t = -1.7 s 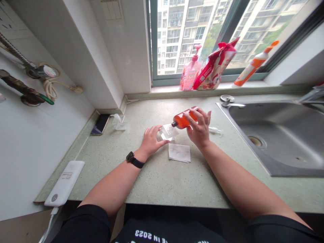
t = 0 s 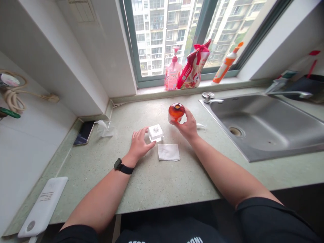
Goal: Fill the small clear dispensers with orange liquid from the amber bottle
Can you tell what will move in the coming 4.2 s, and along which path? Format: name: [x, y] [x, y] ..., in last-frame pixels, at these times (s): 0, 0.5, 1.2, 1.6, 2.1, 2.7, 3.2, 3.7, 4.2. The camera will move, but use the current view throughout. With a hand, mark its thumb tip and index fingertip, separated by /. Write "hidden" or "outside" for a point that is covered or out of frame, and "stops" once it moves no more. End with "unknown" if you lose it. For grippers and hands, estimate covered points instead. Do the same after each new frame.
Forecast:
folded white tissue: [169, 152] [169, 152] [169, 152] [169, 152] [170, 153] [170, 116] [160, 127] [157, 129] [158, 129]
right hand: [170, 121]/[180, 107] [167, 123]/[175, 111] [181, 117]/[189, 104] [169, 139]/[170, 141] [172, 146]/[173, 148] [177, 119]/[175, 115] [166, 134]/[158, 131] [163, 137]/[156, 135] [163, 136]/[157, 136]

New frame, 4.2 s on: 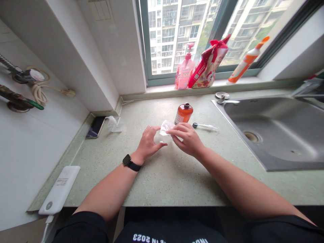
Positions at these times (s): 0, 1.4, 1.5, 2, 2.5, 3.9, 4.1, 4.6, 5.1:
small clear dispenser bottle: [162, 136] [159, 133] [158, 133] [158, 132] [154, 127] [161, 131] stops
white pump head with tube: [208, 127] [208, 127] [208, 127] [208, 127] [208, 127] [208, 127] [208, 127] [209, 116] [184, 122]
folded white tissue: [167, 128] [166, 129] [166, 130] [168, 130] [173, 131] [177, 151] stops
left hand: [169, 143]/[163, 130] [162, 139]/[156, 127] [161, 138]/[155, 126] [163, 138]/[155, 126] [158, 133]/[147, 123] [163, 138]/[155, 126] stops
right hand: [172, 135]/[166, 134] [171, 132]/[167, 129] [170, 132]/[167, 129] [172, 130]/[168, 128] [177, 129]/[174, 130] [194, 120]/[194, 123] [206, 116]/[207, 121] [203, 122]/[205, 119] [185, 125]/[185, 120]

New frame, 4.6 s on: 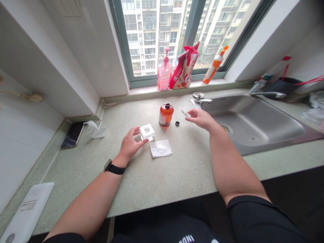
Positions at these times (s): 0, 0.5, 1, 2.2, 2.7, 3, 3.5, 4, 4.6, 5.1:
white pump head with tube: [188, 115] [163, 122] [164, 125] [155, 130] [154, 130] [155, 130] [155, 131] [159, 129] stops
left hand: [148, 140]/[140, 129] [149, 141]/[141, 129] [151, 142]/[143, 129] [154, 146]/[147, 131] stops
right hand: [184, 120]/[185, 117] [166, 125]/[166, 120] [164, 128]/[166, 123] [155, 135]/[152, 123] [154, 135]/[152, 120] [155, 135]/[153, 117] [154, 137]/[152, 121] [165, 131]/[157, 120] [163, 131]/[158, 116] [164, 130]/[161, 114]

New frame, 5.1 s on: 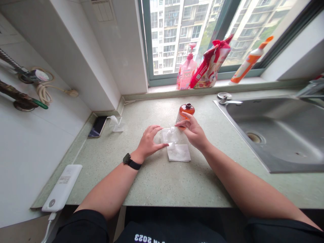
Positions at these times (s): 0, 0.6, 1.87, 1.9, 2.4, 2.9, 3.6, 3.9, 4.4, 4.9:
small clear dispenser bottle: [168, 136] [166, 137] [165, 138] [165, 138] [163, 137] [194, 128] [214, 116] [213, 117] stops
white pump head with tube: [179, 128] [178, 128] [176, 133] [176, 133] [175, 132] [201, 115] [222, 107] stops
left hand: [169, 145]/[164, 130] [169, 146]/[164, 130] [170, 147]/[165, 130] [170, 146]/[165, 130] [170, 145]/[163, 130] [167, 144]/[163, 126] [165, 140]/[164, 129] stops
right hand: [182, 131]/[181, 114] [180, 136]/[175, 119] [170, 138]/[167, 132] [171, 138]/[167, 133] [167, 137]/[168, 133] [194, 124]/[193, 117] [218, 109]/[223, 110] [215, 109]/[220, 110] stops

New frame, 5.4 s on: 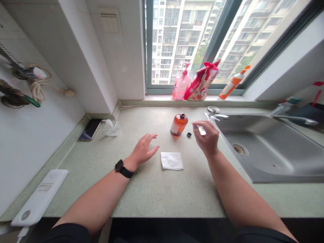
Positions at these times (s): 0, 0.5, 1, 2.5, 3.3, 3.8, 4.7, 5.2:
small clear dispenser bottle: [113, 131] [111, 129] [109, 128] [156, 145] [156, 145] [153, 145] stops
white pump head with tube: [107, 122] [107, 122] [107, 122] [168, 140] stops
left hand: [158, 146]/[159, 137] [127, 126]/[120, 121] [118, 130]/[98, 121] [162, 152]/[160, 138] [162, 152]/[159, 138] [160, 149]/[157, 135] stops
right hand: [194, 126]/[191, 124] [166, 150]/[163, 151] [167, 149]/[164, 150] [161, 145]/[166, 142] [161, 145]/[164, 132] [173, 138]/[170, 128] [164, 143]/[168, 127] [162, 146]/[165, 139]

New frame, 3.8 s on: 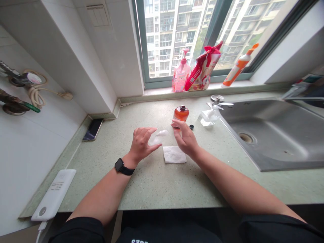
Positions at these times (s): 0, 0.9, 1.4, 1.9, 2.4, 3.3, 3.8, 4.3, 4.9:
white pump head with tube: [166, 132] [168, 134] [167, 134] [170, 135] [175, 127] [177, 132] [201, 118] [203, 130] [203, 131]
right hand: [174, 132]/[170, 122] [165, 137]/[168, 121] [164, 140]/[166, 133] [165, 138]/[164, 134] [172, 130]/[173, 127] [174, 135]/[172, 132] [194, 121]/[199, 118] [203, 136]/[206, 133] [203, 138]/[205, 133]

